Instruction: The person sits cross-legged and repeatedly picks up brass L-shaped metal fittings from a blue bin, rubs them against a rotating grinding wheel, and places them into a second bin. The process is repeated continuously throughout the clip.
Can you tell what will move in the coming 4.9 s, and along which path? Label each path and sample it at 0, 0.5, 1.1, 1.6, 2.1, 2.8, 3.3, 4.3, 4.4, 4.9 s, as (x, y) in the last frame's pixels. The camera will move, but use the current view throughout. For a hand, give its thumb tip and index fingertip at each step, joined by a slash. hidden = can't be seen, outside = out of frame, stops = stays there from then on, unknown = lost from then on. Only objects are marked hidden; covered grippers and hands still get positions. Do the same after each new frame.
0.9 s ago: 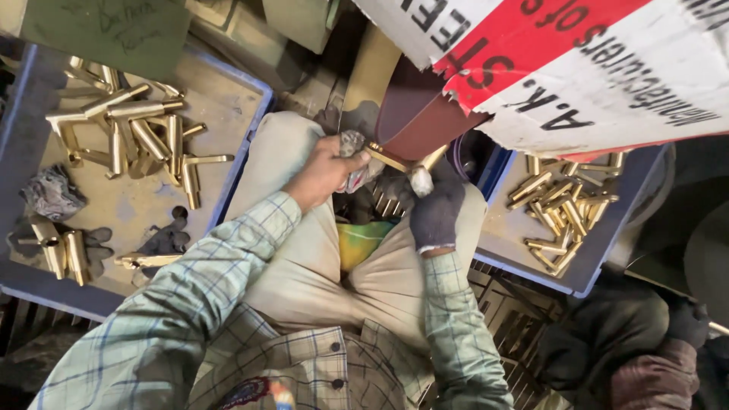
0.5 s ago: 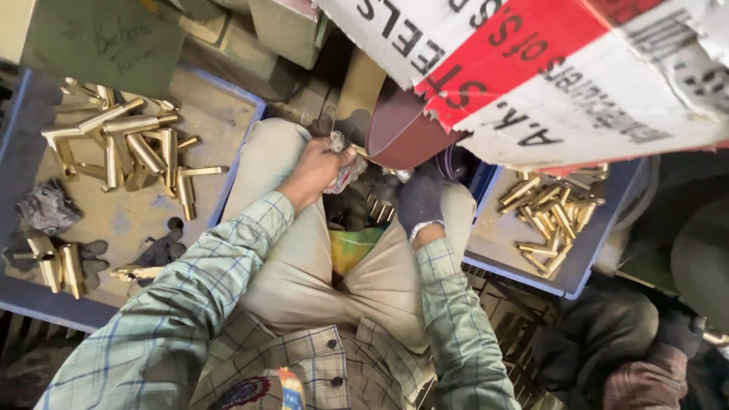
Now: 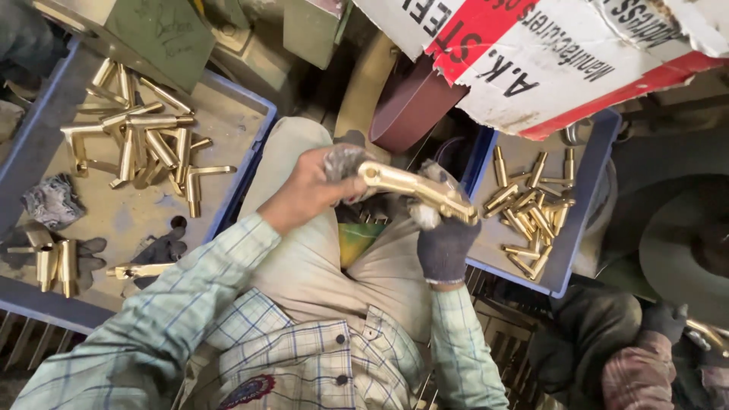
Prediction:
brass L-shaped fitting: (416, 188) (398, 179) (382, 167) (392, 170) (380, 167) (419, 236) (375, 204) (380, 191) (381, 186) (384, 178)
crumpled grey patterned rag: (345, 169) (342, 168) (344, 162) (349, 155) (345, 161) (356, 192) (362, 171) (356, 176) stops
left hand: (363, 184)/(370, 167) (357, 175)/(359, 163) (357, 148)/(356, 158) (359, 150)/(358, 151) (357, 145)/(357, 149) (376, 223)/(385, 184) (378, 175)/(387, 175) (371, 164)/(371, 169) stops
right hand: (417, 193)/(432, 173) (399, 188)/(407, 173) (399, 168)/(396, 167) (405, 173)/(403, 167) (398, 171)/(392, 169) (412, 245)/(435, 222) (368, 228)/(373, 213) (387, 194)/(387, 187) (378, 191)/(383, 182) (372, 180)/(380, 176)

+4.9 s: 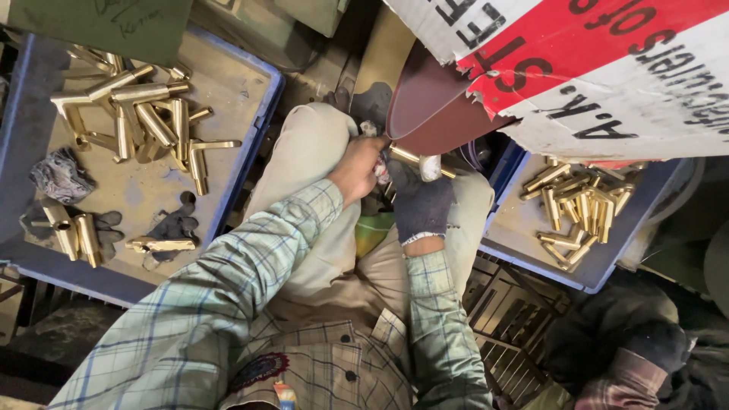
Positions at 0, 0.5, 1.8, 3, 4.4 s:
brass L-shaped fitting: (407, 156) (406, 148) (213, 131) (227, 103) (227, 103)
brass L-shaped fitting: hidden hidden hidden (526, 166) (444, 253)
crumpled grey patterned rag: (376, 154) (379, 149) (165, 137) (204, 149) (388, 228)
left hand: (387, 137)/(393, 137) (393, 139)/(394, 141) (172, 114)/(172, 111) (184, 115)/(203, 112) (407, 216)/(416, 216)
right hand: (391, 164)/(401, 158) (386, 171)/(400, 159) (537, 221)/(550, 206) (511, 182)/(519, 191) (464, 299)/(507, 261)

